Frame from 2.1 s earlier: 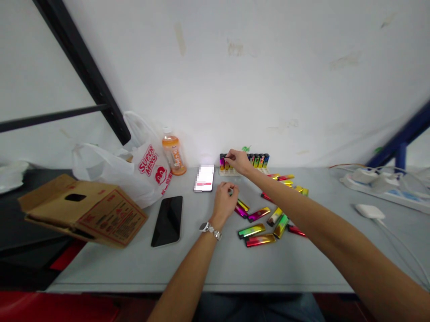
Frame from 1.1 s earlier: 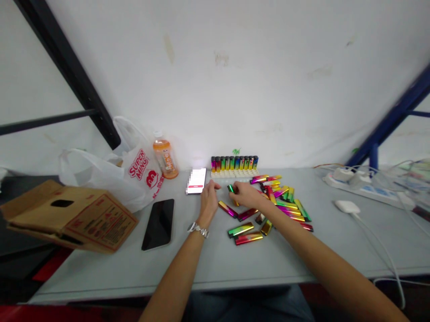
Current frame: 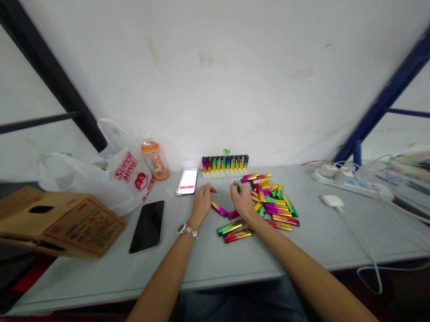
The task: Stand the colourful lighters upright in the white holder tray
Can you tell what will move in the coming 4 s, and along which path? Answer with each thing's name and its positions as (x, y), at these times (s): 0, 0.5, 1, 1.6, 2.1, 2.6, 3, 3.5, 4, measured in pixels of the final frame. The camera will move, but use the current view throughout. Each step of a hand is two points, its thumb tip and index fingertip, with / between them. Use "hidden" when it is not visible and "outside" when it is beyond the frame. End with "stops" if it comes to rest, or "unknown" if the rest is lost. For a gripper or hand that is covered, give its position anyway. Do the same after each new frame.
green and gold lighter: (238, 188) (240, 187) (237, 187) (225, 181) (213, 165) stops
pink-red and gold lighter: (234, 215) (234, 215) (234, 215) (234, 215) (234, 215) (234, 215) (234, 215) (230, 203) (227, 194)
purple and gold lighter: (219, 208) (219, 208) (219, 208) (219, 208) (219, 208) (219, 208) (219, 208) (222, 212) (217, 197)
left hand: (208, 183)/(216, 193) (208, 183)/(216, 193) (209, 183)/(216, 194) (209, 183)/(216, 194) (209, 183)/(216, 194) (208, 183)/(215, 193) (212, 187)/(217, 195) (217, 192)/(218, 194) (211, 186)/(215, 187)
right hand: (232, 186)/(234, 194) (233, 182)/(235, 193) (229, 184)/(231, 190) (225, 175)/(226, 173) (213, 161)/(212, 161) (215, 161)/(213, 162) (215, 165)/(211, 160) (224, 195)/(222, 192) (227, 188)/(225, 185)

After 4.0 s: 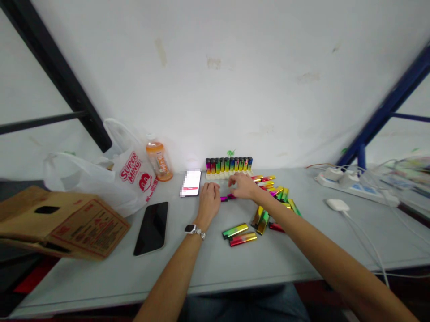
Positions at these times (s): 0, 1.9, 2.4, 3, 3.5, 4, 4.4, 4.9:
pink-red and gold lighter: (232, 196) hidden (244, 191) (243, 190) (234, 181) (223, 166) stops
left hand: (216, 187)/(220, 189) (220, 191)/(220, 193) (220, 191)/(220, 194) (221, 191)/(220, 194) (222, 202)/(223, 198) (223, 202)/(224, 198) (222, 201)/(223, 198) (230, 194)/(232, 197)

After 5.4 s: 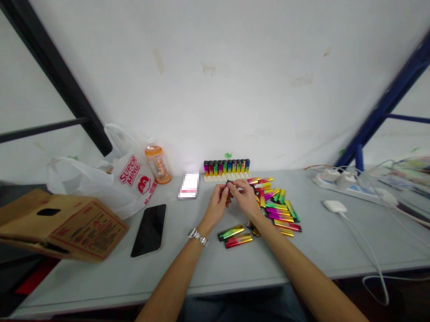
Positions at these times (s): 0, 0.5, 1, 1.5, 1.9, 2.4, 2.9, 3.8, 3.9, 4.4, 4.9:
purple and gold lighter: (228, 191) (238, 192) (242, 190) (241, 191) (242, 193) (234, 188) (224, 169) stops
magenta and gold lighter: (252, 181) (252, 181) (252, 181) (252, 181) (252, 181) hidden hidden hidden hidden (246, 183) (232, 180)
left hand: (227, 188)/(230, 191) (220, 188)/(223, 192) (224, 191)/(227, 198) (225, 191)/(228, 199) (225, 191)/(228, 200) (227, 192)/(229, 201) (226, 192)/(228, 202) (226, 192)/(229, 202) (227, 193)/(229, 202) (227, 192)/(230, 202) (220, 188)/(226, 197)
right hand: (229, 185)/(228, 188) (236, 183)/(235, 191) (237, 189)/(239, 198) (235, 187)/(238, 197) (235, 190)/(238, 199) (231, 181)/(233, 181) (226, 166)/(226, 164) (233, 169)/(228, 163) (239, 174)/(234, 171) (247, 186)/(245, 183) (230, 174)/(232, 173)

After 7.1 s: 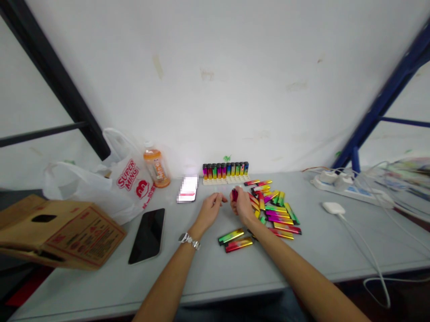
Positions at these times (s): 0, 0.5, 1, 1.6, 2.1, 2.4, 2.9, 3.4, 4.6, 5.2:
magenta and gold lighter: (234, 195) (235, 192) (236, 190) (229, 171) stops
pile of colourful metallic lighters: (269, 211) (269, 211) (269, 211) (269, 211) (269, 211) (269, 211) (282, 210) (274, 202) (244, 198) (238, 201)
left hand: (223, 192)/(227, 202) (224, 194)/(228, 203) (225, 194)/(228, 203) (223, 195)/(227, 203) (225, 196)/(228, 204) (228, 197)/(230, 204) (252, 226)/(246, 211) (246, 206)/(246, 196) (238, 195)/(241, 191) (232, 196)/(234, 196)

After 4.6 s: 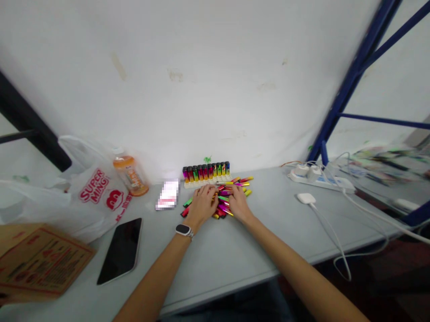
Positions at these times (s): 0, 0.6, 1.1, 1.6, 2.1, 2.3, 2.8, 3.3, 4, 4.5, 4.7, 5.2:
red and gold lighter: hidden (222, 191) (216, 189) (218, 195) (220, 196) (220, 196) (219, 197) (219, 187) (214, 172) stops
left hand: (217, 197)/(220, 193) (210, 199)/(213, 198) (206, 194)/(208, 195) (207, 195)/(210, 198) (208, 195)/(210, 198) (209, 195)/(211, 199) (209, 196)/(211, 199) (208, 196)/(210, 199) (209, 197)/(210, 200) (209, 197)/(211, 201) (210, 198)/(212, 201) (214, 198)/(216, 201)
right hand: (232, 196)/(225, 188) (225, 195)/(224, 191) (215, 178)/(212, 187) (220, 185)/(218, 197) (224, 182)/(217, 198) (220, 184)/(218, 199) (220, 187)/(218, 199) (217, 178)/(217, 180) (212, 168)/(212, 168) (214, 168)/(212, 168) (214, 169)/(212, 168) (230, 178)/(225, 170)

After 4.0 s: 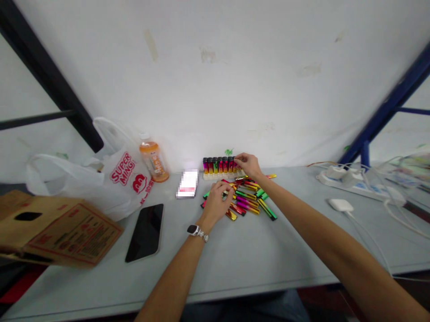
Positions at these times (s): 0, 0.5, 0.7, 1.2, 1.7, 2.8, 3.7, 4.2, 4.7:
magenta and gold lighter: hidden hidden hidden hidden (263, 178) (245, 186) (248, 190) (250, 190) (246, 182)
left hand: (232, 190)/(233, 194) (233, 191)/(234, 195) (233, 191)/(235, 195) (238, 192)/(239, 196) (255, 187)/(255, 191) (235, 183)/(236, 188) (238, 185)/(237, 189) stops
right hand: (235, 161)/(234, 161) (236, 160)/(235, 161) (237, 162)/(234, 161) (254, 173)/(247, 164) (264, 183)/(261, 179) (243, 181)/(243, 186) (241, 186)/(246, 197) (243, 186)/(245, 196) (245, 179)/(243, 177)

